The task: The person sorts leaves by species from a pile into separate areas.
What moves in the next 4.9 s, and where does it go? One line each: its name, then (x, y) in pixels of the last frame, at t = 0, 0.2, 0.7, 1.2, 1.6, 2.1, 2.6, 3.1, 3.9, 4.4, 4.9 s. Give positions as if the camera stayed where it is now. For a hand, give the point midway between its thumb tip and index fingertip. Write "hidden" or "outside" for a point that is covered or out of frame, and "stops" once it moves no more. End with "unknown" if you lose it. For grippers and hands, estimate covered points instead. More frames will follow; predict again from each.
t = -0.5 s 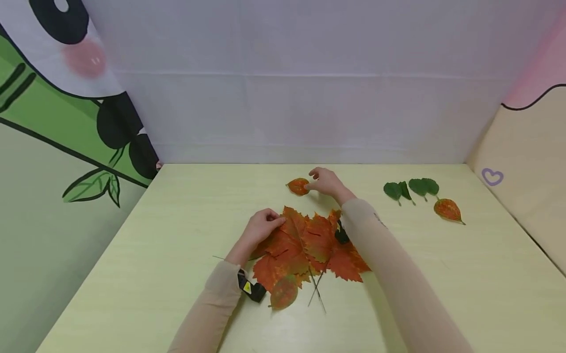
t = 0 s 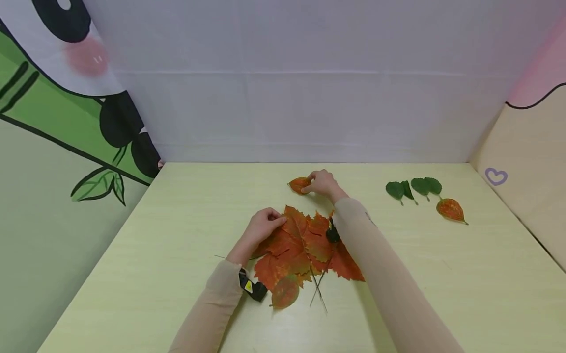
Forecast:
small orange oval leaf: (300, 185) (301, 185) (319, 180) (347, 179) (369, 194) (400, 199) (425, 211) (434, 221) (432, 224) stops
right hand: (296, 186) (298, 186) (315, 183) (341, 179) (361, 188) (390, 189) (412, 198) (420, 208) (379, 199) (335, 233) (297, 268)

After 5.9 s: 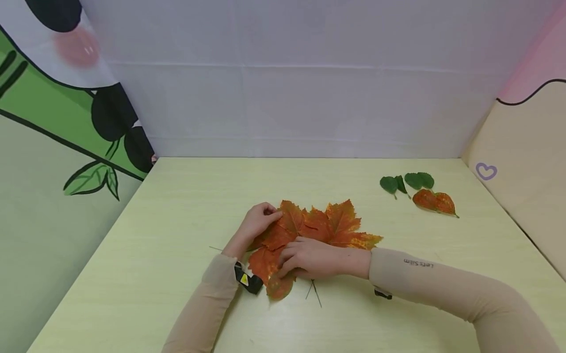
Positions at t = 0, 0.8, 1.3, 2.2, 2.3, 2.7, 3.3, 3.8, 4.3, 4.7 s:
small orange-green oval leaf: (279, 285) (301, 251) (342, 220) (411, 212) stops
large red-orange maple leaf: (339, 227) (339, 227) (339, 227) (339, 227) (339, 227) (339, 227) (339, 227) (339, 227) (327, 246) (331, 244)
left hand: (272, 214) (272, 214) (273, 214) (269, 218) (269, 219) (270, 218) (269, 218) (270, 216) (268, 216) (262, 204)
right hand: (276, 275) (300, 246) (336, 211) (394, 198) (399, 197) (401, 199) (400, 196) (354, 214) (336, 219) (338, 218)

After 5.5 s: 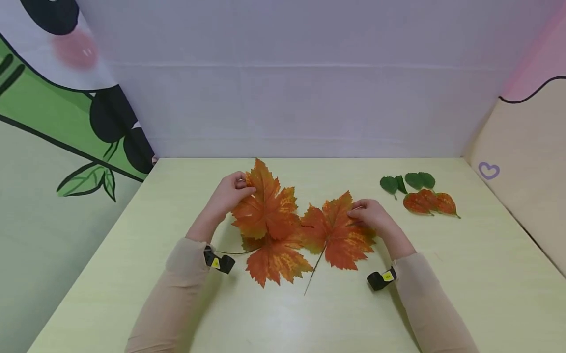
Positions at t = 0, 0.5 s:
large red-orange maple leaf: (265, 204) (225, 177)
left hand: (245, 187) (213, 159)

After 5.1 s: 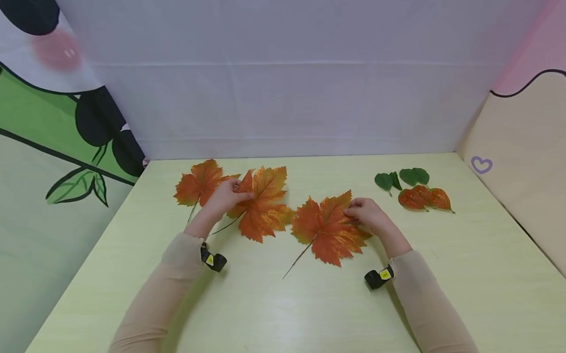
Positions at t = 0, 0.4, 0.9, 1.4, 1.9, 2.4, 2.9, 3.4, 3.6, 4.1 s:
large orange-yellow maple leaf: (261, 203) (257, 187) (253, 181) (255, 183) (265, 185) stops
large red-orange maple leaf: (331, 228) (331, 229) (330, 229) (329, 228) (328, 228) (329, 224) (335, 207) (332, 189) (328, 185) (324, 182)
left hand: (241, 190) (232, 179) (230, 176) (229, 177) (228, 181) stops
right hand: (336, 211) (336, 211) (336, 211) (335, 210) (335, 211) (335, 206) (337, 184) (337, 171) (332, 169) (328, 166)

